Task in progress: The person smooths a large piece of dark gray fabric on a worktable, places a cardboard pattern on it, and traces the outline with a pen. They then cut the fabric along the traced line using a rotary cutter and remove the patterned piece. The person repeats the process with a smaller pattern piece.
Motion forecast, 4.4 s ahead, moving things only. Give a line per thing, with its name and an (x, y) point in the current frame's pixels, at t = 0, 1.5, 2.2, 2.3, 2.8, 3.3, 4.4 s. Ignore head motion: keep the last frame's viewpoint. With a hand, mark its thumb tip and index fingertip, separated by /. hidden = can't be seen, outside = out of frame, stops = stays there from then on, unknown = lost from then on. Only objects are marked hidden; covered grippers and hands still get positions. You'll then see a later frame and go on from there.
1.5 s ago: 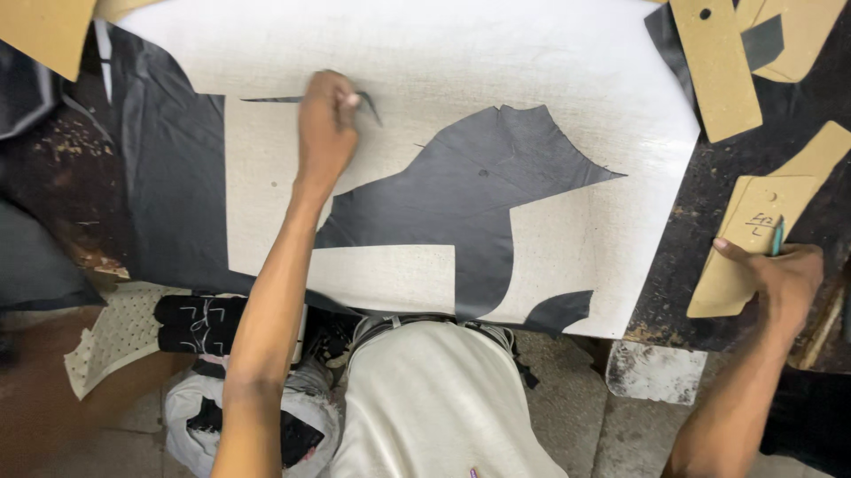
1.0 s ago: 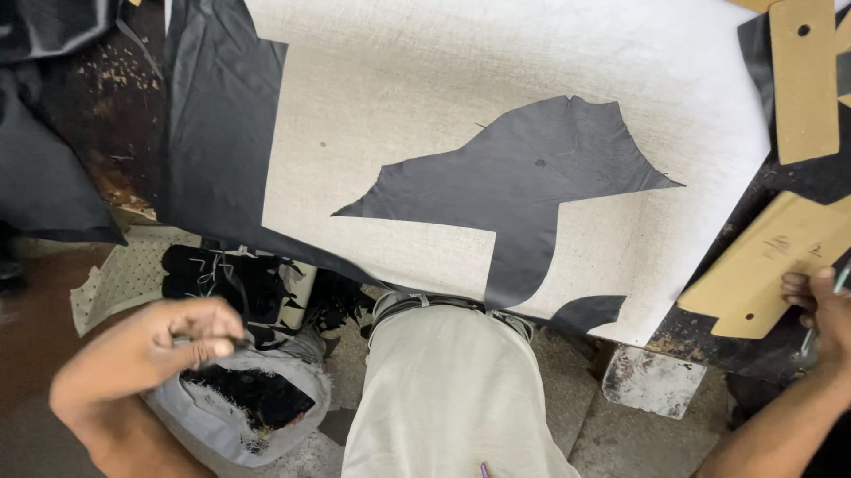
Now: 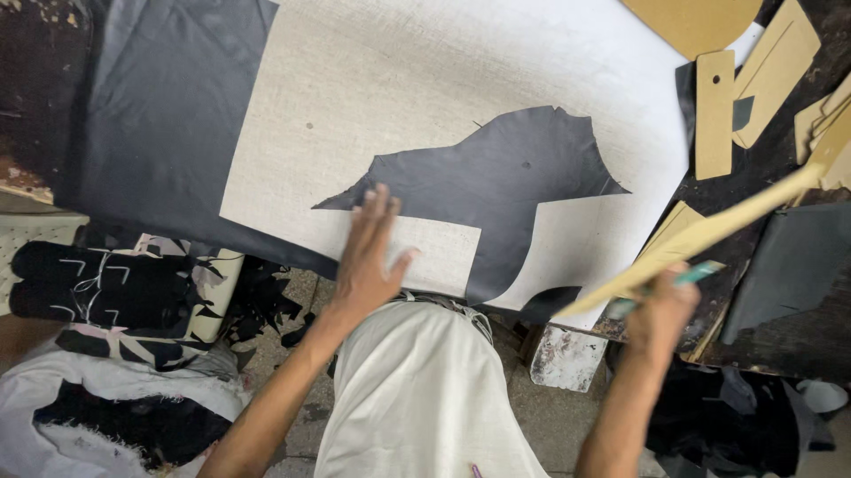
curved cardboard pattern with hole: (698, 239) (475, 173) (470, 181) (469, 178) (457, 189) (464, 173) (469, 172)
teal cutting knife: (685, 279) (533, 189) (520, 202) (517, 202) (489, 242) (514, 216) (460, 195)
left hand: (417, 256)/(399, 197) (383, 224)/(381, 196) (385, 224)/(381, 185) (384, 225)/(380, 186) (381, 223)/(377, 189) (383, 221)/(376, 186) (361, 210)/(343, 200)
right hand: (666, 261)/(648, 270) (501, 192)/(510, 205) (492, 201)/(497, 209) (491, 201)/(495, 209) (490, 223)/(501, 234) (499, 214)/(509, 200) (441, 197)/(453, 183)

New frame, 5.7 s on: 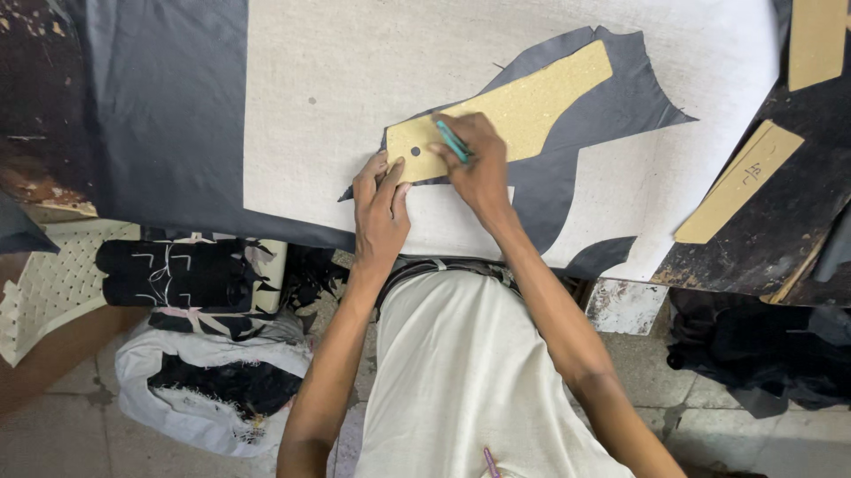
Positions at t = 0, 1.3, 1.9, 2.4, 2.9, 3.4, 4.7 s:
curved cardboard pattern with hole: (505, 117) (493, 122) (497, 121) (489, 122) (514, 112) (502, 120) (484, 137)
teal cutting knife: (452, 141) (550, 161) (574, 177) (555, 163) (495, 122) (537, 113) (712, 42)
left hand: (408, 185)/(402, 161) (398, 194)/(398, 165) (412, 187)/(398, 156) (415, 196)/(399, 159) (480, 218)/(457, 166) (478, 220)/(467, 163) (526, 183)/(557, 105)
right hand: (439, 144)/(446, 116) (525, 162)/(539, 144) (532, 160)/(540, 148) (525, 157)/(536, 139) (440, 151)/(416, 118) (491, 143)/(465, 126) (611, 39)/(599, 19)

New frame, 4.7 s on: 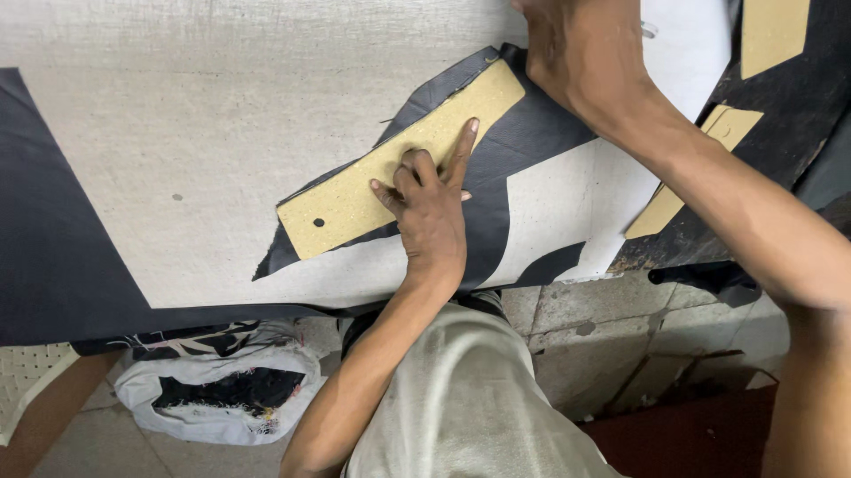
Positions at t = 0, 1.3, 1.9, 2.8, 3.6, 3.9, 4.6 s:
teal cutting knife: (644, 29) (555, 57) hidden hidden (330, 237) hidden hidden
dark gray fabric offcut strip: hidden (439, 90) (463, 24) (523, 17) hidden hidden hidden
left hand: (459, 197)/(471, 124) (424, 178)/(479, 99) (405, 175)/(476, 92) (438, 180)/(474, 84) (356, 148)/(398, 115) unknown
right hand: (524, 31)/(506, 7) (571, 67)/(557, 48) (553, 41)/(536, 23) (532, 118)/(527, 85) (331, 240)/(322, 220) (301, 221)/(289, 200) (358, 241)/(329, 227)

